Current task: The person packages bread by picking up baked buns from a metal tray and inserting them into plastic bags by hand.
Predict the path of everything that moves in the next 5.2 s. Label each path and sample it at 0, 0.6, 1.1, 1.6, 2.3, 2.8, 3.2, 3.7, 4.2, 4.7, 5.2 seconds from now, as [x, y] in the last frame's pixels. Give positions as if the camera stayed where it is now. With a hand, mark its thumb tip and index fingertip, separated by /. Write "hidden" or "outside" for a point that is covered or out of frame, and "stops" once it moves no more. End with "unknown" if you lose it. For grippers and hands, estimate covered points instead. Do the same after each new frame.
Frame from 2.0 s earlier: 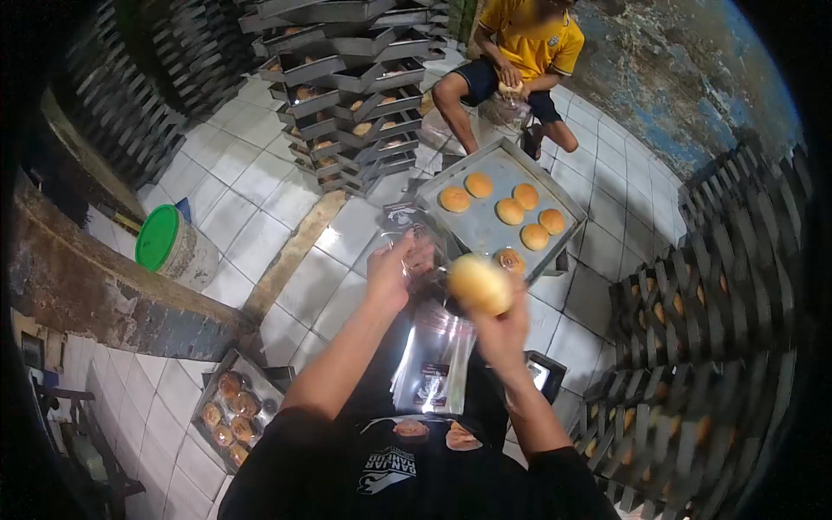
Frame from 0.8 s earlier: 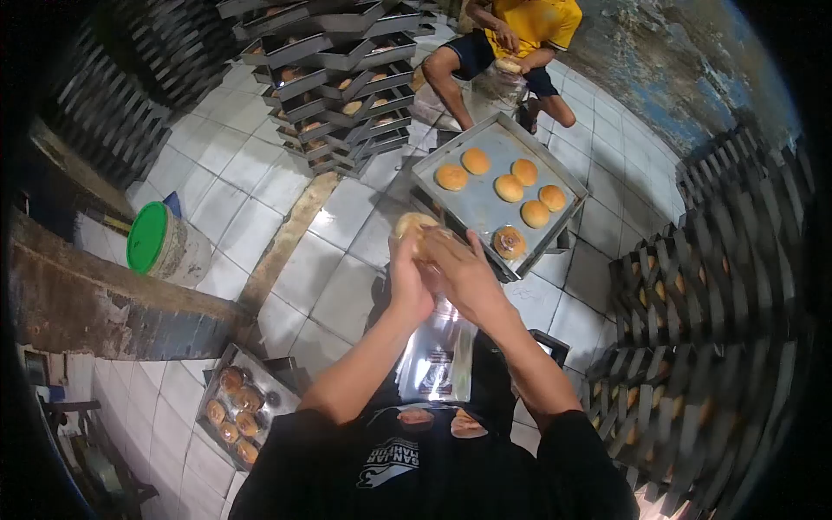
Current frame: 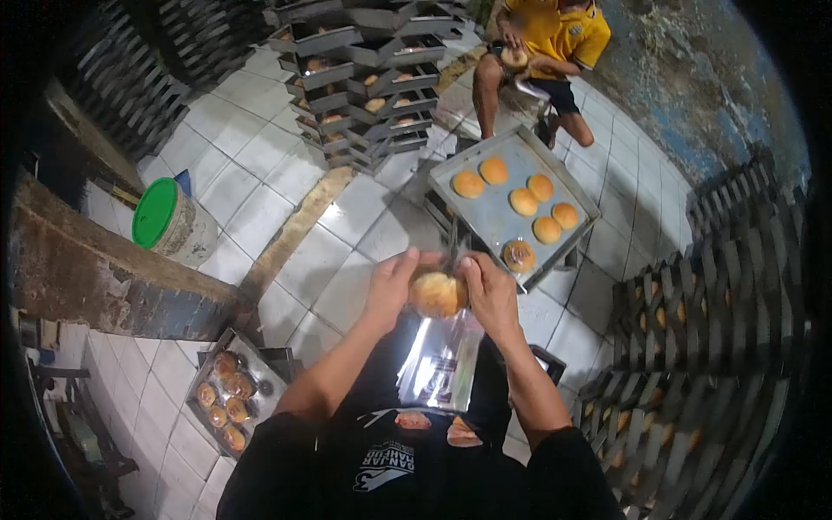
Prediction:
round golden bun: [438, 294] [433, 287] [490, 218] stops
round golden bun: [468, 183] [468, 183] [468, 183] [468, 183] [468, 183] [455, 168] [459, 254] [423, 247] [428, 229] [418, 283] [442, 284]
clear printed plastic bag: [439, 283] [437, 287] [490, 218] stops
clear printed plastic bag: hidden hidden hidden [452, 239] [351, 239] [354, 227] [430, 205] [417, 225] [427, 229] [417, 280] [442, 274]
left hand: [414, 250]/[430, 257] [404, 274]/[409, 278] [424, 352]/[436, 336] [457, 273]/[445, 244] [372, 210]/[380, 218] [362, 217]/[374, 219] [434, 203]/[437, 206] [409, 244]/[425, 241] [394, 217]/[433, 214] [396, 253]/[421, 258] [393, 228]/[405, 244]
right hand: [462, 264]/[465, 267] [465, 299]/[462, 312] [484, 338]/[492, 310] [480, 245]/[481, 246] [467, 169]/[474, 178] [452, 167]/[464, 160] [467, 275]/[472, 249] [427, 291]/[419, 263] [426, 296]/[431, 290] [445, 291]/[447, 279] [470, 239]/[463, 256]

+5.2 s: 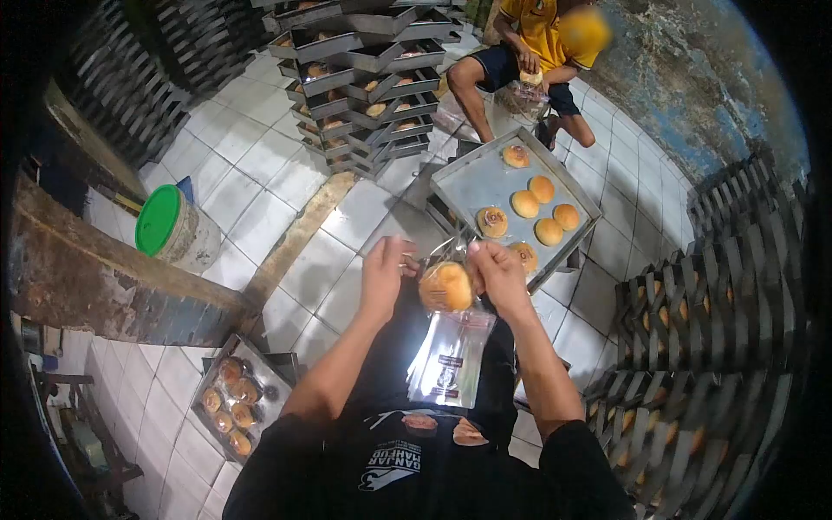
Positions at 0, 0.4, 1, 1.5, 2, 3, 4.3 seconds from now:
round golden bun: [446, 287] [445, 289] [461, 265] [472, 189] stops
round golden bun: [549, 231] [549, 231] [549, 231] [549, 231] [549, 231] [545, 237] [419, 253]
clear printed plastic bag: [446, 278] [445, 280] [461, 265] [472, 189] stops
clear printed plastic bag: hidden hidden hidden hidden hidden [410, 285] [417, 248]
left hand: [397, 234]/[410, 250] [413, 227]/[424, 242] [426, 281]/[423, 280] [437, 348]/[440, 330] [428, 360]/[425, 338] [430, 273]/[435, 280] [419, 257]/[431, 249]
right hand: [474, 243]/[467, 260] [491, 238]/[492, 257] [470, 273]/[481, 252] [462, 345]/[460, 321] [476, 355]/[473, 338] [551, 227]/[558, 239] [434, 297]/[431, 264]

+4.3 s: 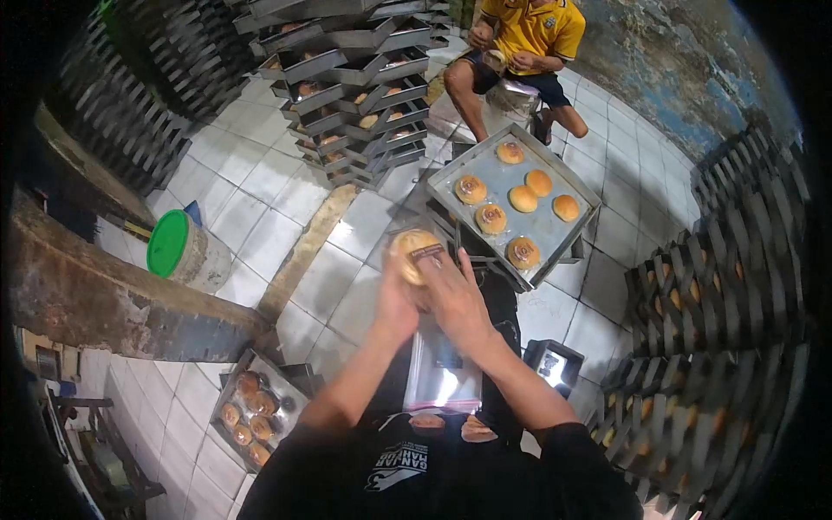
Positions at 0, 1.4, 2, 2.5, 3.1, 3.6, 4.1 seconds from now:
round golden bun: [416, 255] [412, 278] [443, 293] [439, 291] [546, 223] stops
clear printed plastic bag: [417, 251] [414, 282] [445, 286] [442, 292] [546, 223] stops
clear printed plastic bag: hidden hidden hidden hidden [447, 346] [393, 274] [416, 271]
left hand: [412, 257]/[424, 249] [373, 253]/[405, 251] [411, 245]/[418, 253] [406, 285]/[410, 287] [422, 372]/[441, 358] [406, 277]/[413, 286] [422, 261]/[428, 269]
right hand: [429, 294]/[422, 262] [437, 317]/[446, 302] [453, 256]/[457, 266] [466, 292]/[461, 305] [487, 351]/[492, 340] [529, 211]/[535, 216] [507, 194]/[516, 193]

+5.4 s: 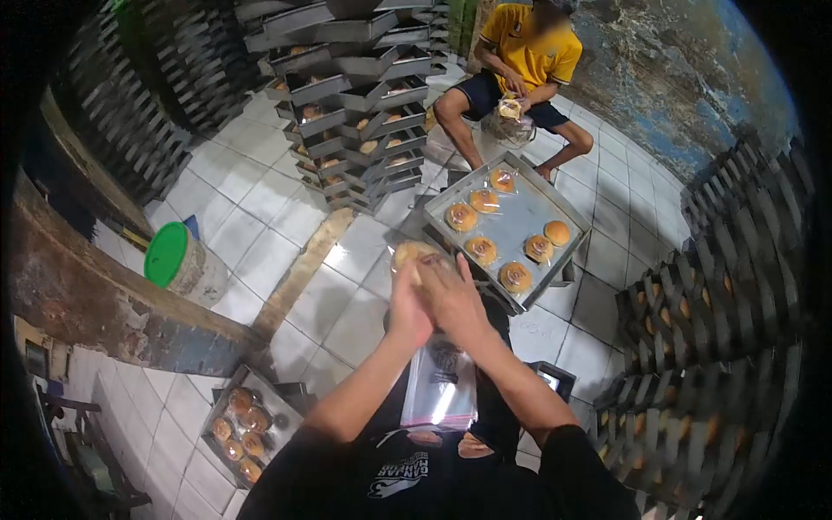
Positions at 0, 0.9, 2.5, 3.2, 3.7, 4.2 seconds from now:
round golden bun: [415, 261] [434, 311] [515, 222] stops
round golden bun: [558, 233] [558, 233] [558, 233] [547, 218] [471, 289] [413, 278]
clear printed plastic bag: [416, 260] [436, 303] [515, 222] stops
clear printed plastic bag: hidden hidden [445, 281] [429, 252] [433, 255] [410, 267]
left hand: [404, 260]/[421, 250] [407, 276]/[421, 280] [419, 294]/[423, 302] [418, 267]/[427, 273] [442, 261]/[461, 265] [401, 267]/[414, 254]
right hand: [430, 304]/[420, 274] [454, 280]/[453, 281] [557, 281]/[562, 283] [545, 217]/[552, 215] [476, 305]/[479, 293] [423, 306]/[415, 276]

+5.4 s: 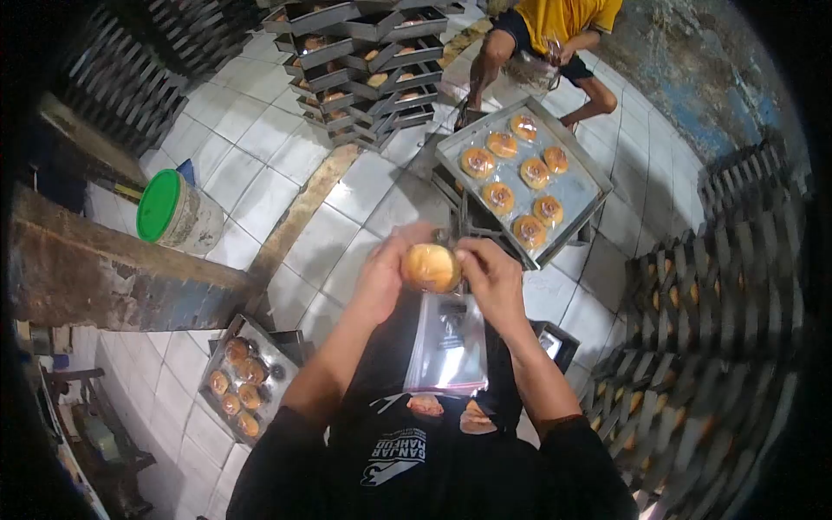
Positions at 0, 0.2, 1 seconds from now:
round golden bun: [430, 266] [438, 268] [578, 187]
clear printed plastic bag: [432, 263] [439, 257] [578, 187]
left hand: [402, 234]/[425, 234] [409, 226]/[421, 230] [448, 313]/[449, 279]
right hand: [467, 255]/[469, 252] [469, 237]/[473, 249] [572, 230]/[581, 223]

